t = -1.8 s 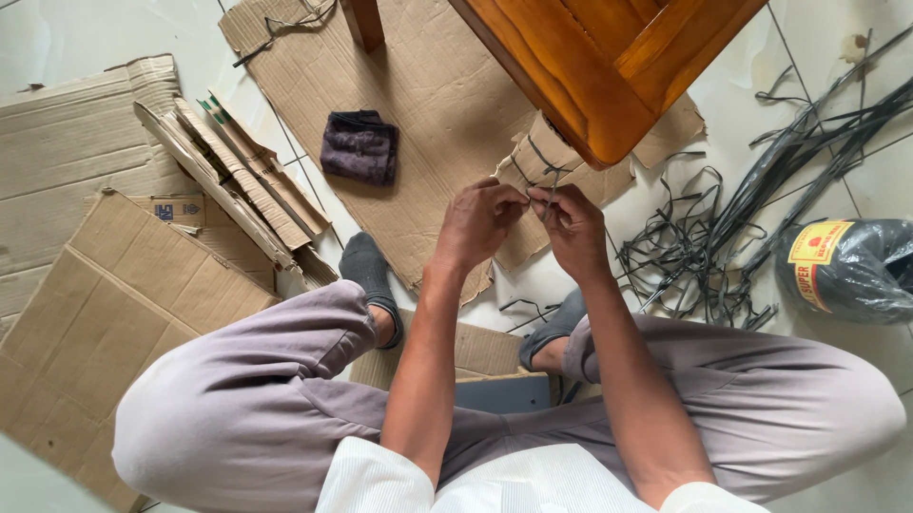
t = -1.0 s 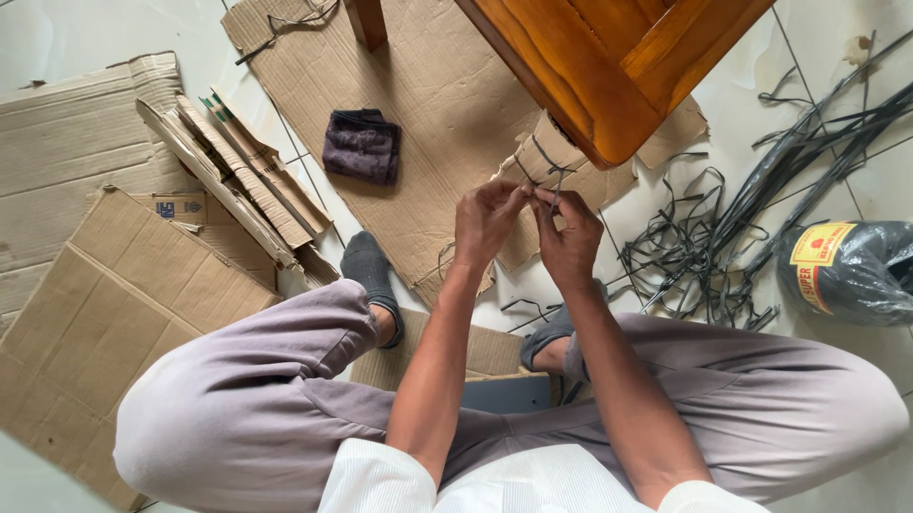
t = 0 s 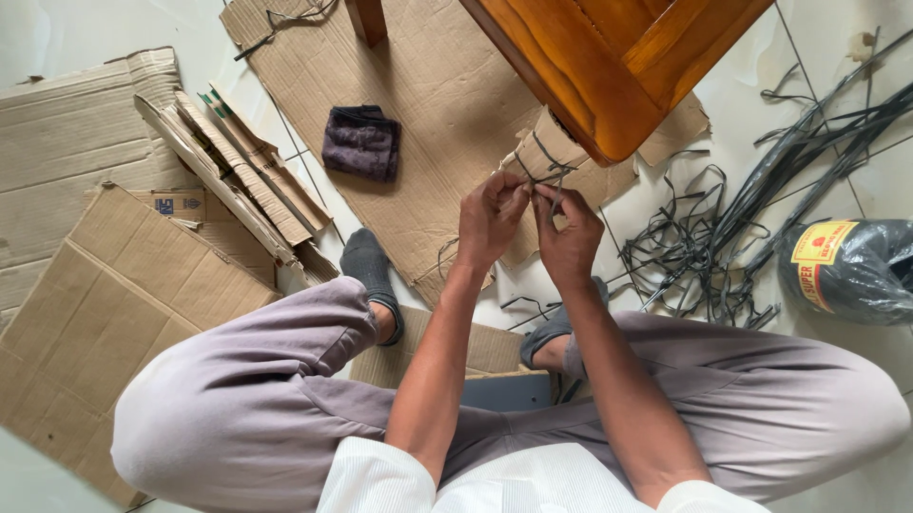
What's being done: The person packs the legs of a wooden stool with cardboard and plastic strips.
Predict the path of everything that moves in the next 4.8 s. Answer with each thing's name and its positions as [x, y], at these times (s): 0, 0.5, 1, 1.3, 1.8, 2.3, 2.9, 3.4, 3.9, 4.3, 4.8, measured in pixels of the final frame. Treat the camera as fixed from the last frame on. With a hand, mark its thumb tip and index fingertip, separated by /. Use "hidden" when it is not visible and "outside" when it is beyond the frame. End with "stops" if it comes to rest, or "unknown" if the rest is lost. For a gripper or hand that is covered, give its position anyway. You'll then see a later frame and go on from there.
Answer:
dark grey plastic strip: hidden hidden hidden hidden hidden hidden hidden [659, 224] [627, 186] [539, 218] [538, 227]
left hand: [526, 186]/[524, 186] [522, 189]/[521, 184] [525, 192]/[528, 186] [525, 191]/[526, 183] [517, 178]/[518, 170] [521, 180]/[521, 177] [553, 234]/[550, 233] [560, 250]/[556, 248] [567, 225]/[564, 225] [533, 208]/[542, 212] [541, 236]/[539, 234]
right hand: [537, 196]/[540, 186] [535, 200]/[537, 190] [536, 201]/[539, 192] [534, 200]/[537, 194] [552, 199]/[553, 197] [540, 211]/[548, 209] [612, 222]/[618, 219] [645, 232]/[652, 230] [631, 195]/[629, 191] [546, 230]/[543, 232] [553, 201]/[543, 207]

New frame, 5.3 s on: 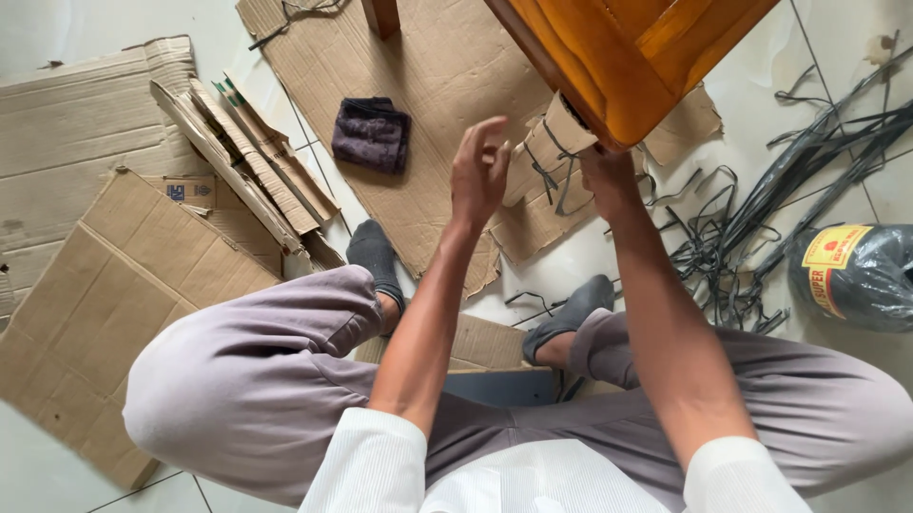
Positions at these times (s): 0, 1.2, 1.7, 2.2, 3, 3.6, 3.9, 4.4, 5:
dark grey plastic strip: [596, 154] [529, 189] [528, 208] [534, 204] [530, 205] [523, 204] [526, 197] [534, 193] [526, 194]
left hand: [508, 144]/[504, 122] [511, 179]/[508, 161] [520, 197]/[521, 199] [529, 207]/[530, 209] [527, 215]/[527, 208] [514, 208]/[509, 211] [520, 187]/[528, 196] [528, 195]/[528, 190] [521, 205]/[518, 197]
right hand: [576, 138]/[587, 149] [551, 208]/[545, 208] [531, 216]/[528, 219] [550, 215]/[547, 214] [540, 201]/[545, 204] [530, 213]/[529, 200] [534, 206]/[536, 204] [540, 199]/[542, 210] [538, 200]/[544, 198]

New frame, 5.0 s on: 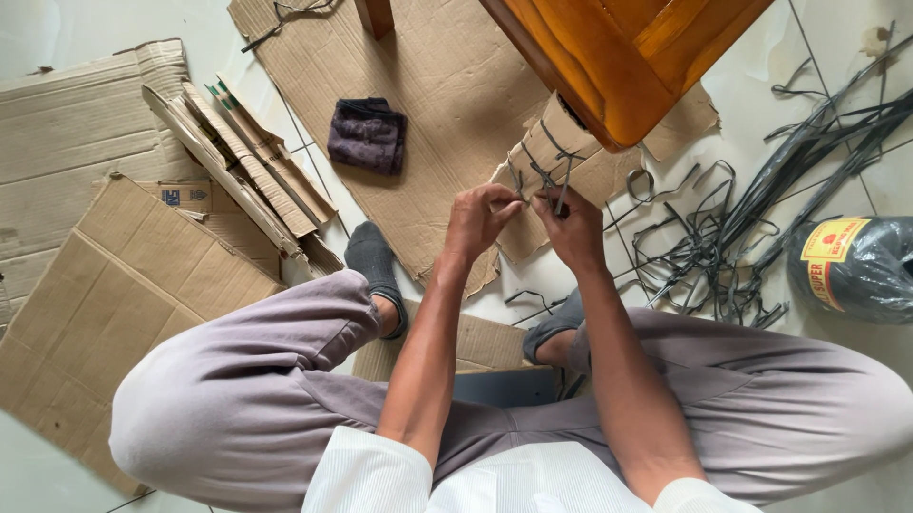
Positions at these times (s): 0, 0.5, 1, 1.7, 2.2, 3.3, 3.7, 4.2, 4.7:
left hand: [519, 205]/[515, 197] [510, 187]/[494, 197] [510, 183]/[496, 188] [523, 205]/[516, 206] [514, 183]/[515, 187] [518, 186]/[515, 188] [521, 184]/[517, 191] [519, 200]/[520, 192] [523, 196]/[524, 189]
right hand: [536, 200]/[542, 197] [553, 192]/[562, 190] [554, 191]/[555, 191] [531, 206]/[523, 194] [527, 201]/[532, 193] [530, 196]/[533, 191] [529, 203]/[531, 194] stops

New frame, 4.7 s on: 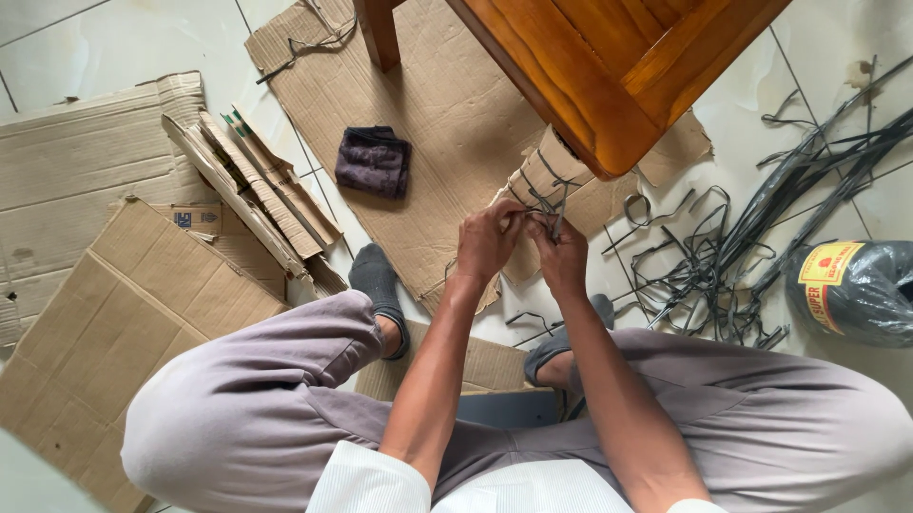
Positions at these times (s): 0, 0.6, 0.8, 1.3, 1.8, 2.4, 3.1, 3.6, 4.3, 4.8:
curled dark grey plastic strip: [638, 209] [638, 209] [638, 209] [638, 209] [638, 209] [638, 209] [638, 209] [593, 224] [557, 228] [562, 263]
left hand: [520, 215]/[521, 207] [512, 200]/[510, 194] [516, 201]/[515, 195] [518, 207]/[519, 201] [520, 210]/[520, 202] [517, 243]/[513, 235] [535, 269]/[529, 262] [530, 259]/[526, 256] [523, 260]/[521, 262] [505, 250]/[504, 236]
right hand: [530, 223]/[530, 217] [539, 221]/[540, 229] [537, 224]/[537, 233] [524, 225]/[518, 232] [523, 241]/[523, 238] [534, 260]/[534, 253] [576, 255]/[597, 233] [564, 245]/[558, 245] [549, 238]/[532, 241] [598, 218]/[587, 214]

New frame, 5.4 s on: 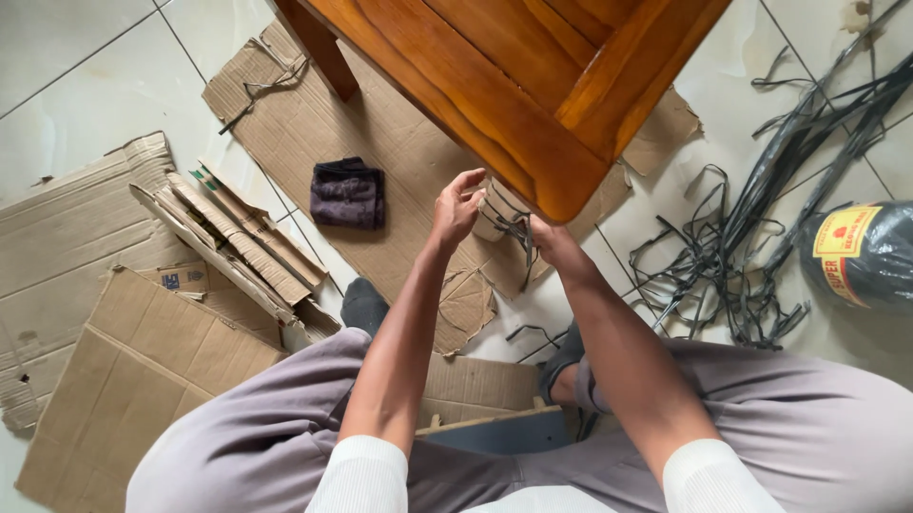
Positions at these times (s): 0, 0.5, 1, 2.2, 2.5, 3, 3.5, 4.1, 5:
curled dark grey plastic strip: [514, 208] [493, 183] [475, 197] [481, 258] [492, 261] [486, 259] [483, 259] [478, 267] [483, 254]
left hand: [483, 188]/[480, 168] [489, 182]/[494, 174] [466, 196]/[462, 200] [492, 254]/[494, 256] [495, 256]/[494, 256] [490, 256]/[493, 254] [485, 259]/[486, 250] [477, 279]/[478, 273] [481, 241]/[487, 243]
right hand: [516, 210]/[514, 214] [534, 203]/[544, 183] [532, 204]/[529, 206] [490, 271]/[488, 275] [508, 262]/[507, 263] [497, 247]/[500, 248] [499, 254]/[497, 247] [495, 257]/[492, 249] [491, 251]/[492, 249]

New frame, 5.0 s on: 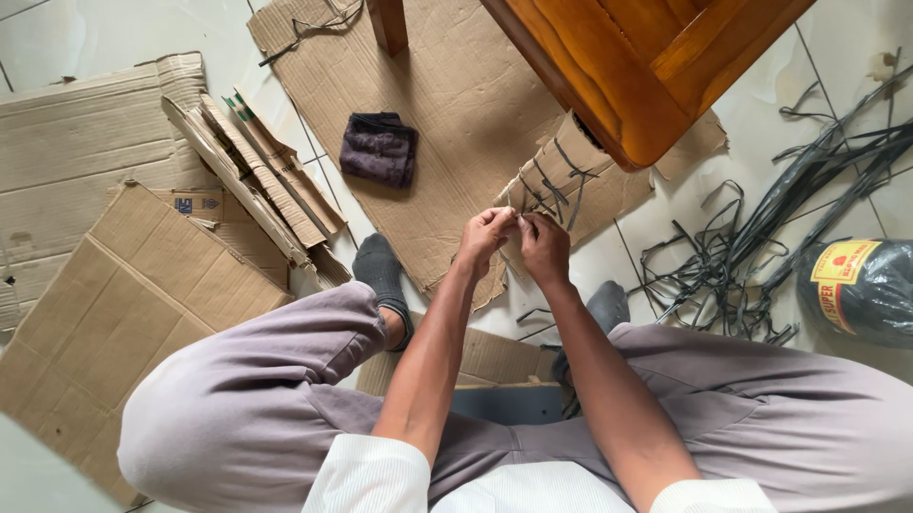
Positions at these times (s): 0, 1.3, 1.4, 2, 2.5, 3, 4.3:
left hand: [509, 210]/[513, 214] [511, 227]/[502, 227] [511, 221]/[501, 224] [499, 203]/[488, 208] [494, 198]/[484, 206] [489, 193]/[494, 203] [501, 201]/[505, 214]
right hand: [522, 218]/[522, 216] [523, 221]/[527, 218] [526, 220]/[530, 218] [550, 207]/[557, 213] [551, 212]/[557, 216] [536, 222]/[527, 217] [530, 225]/[527, 214]

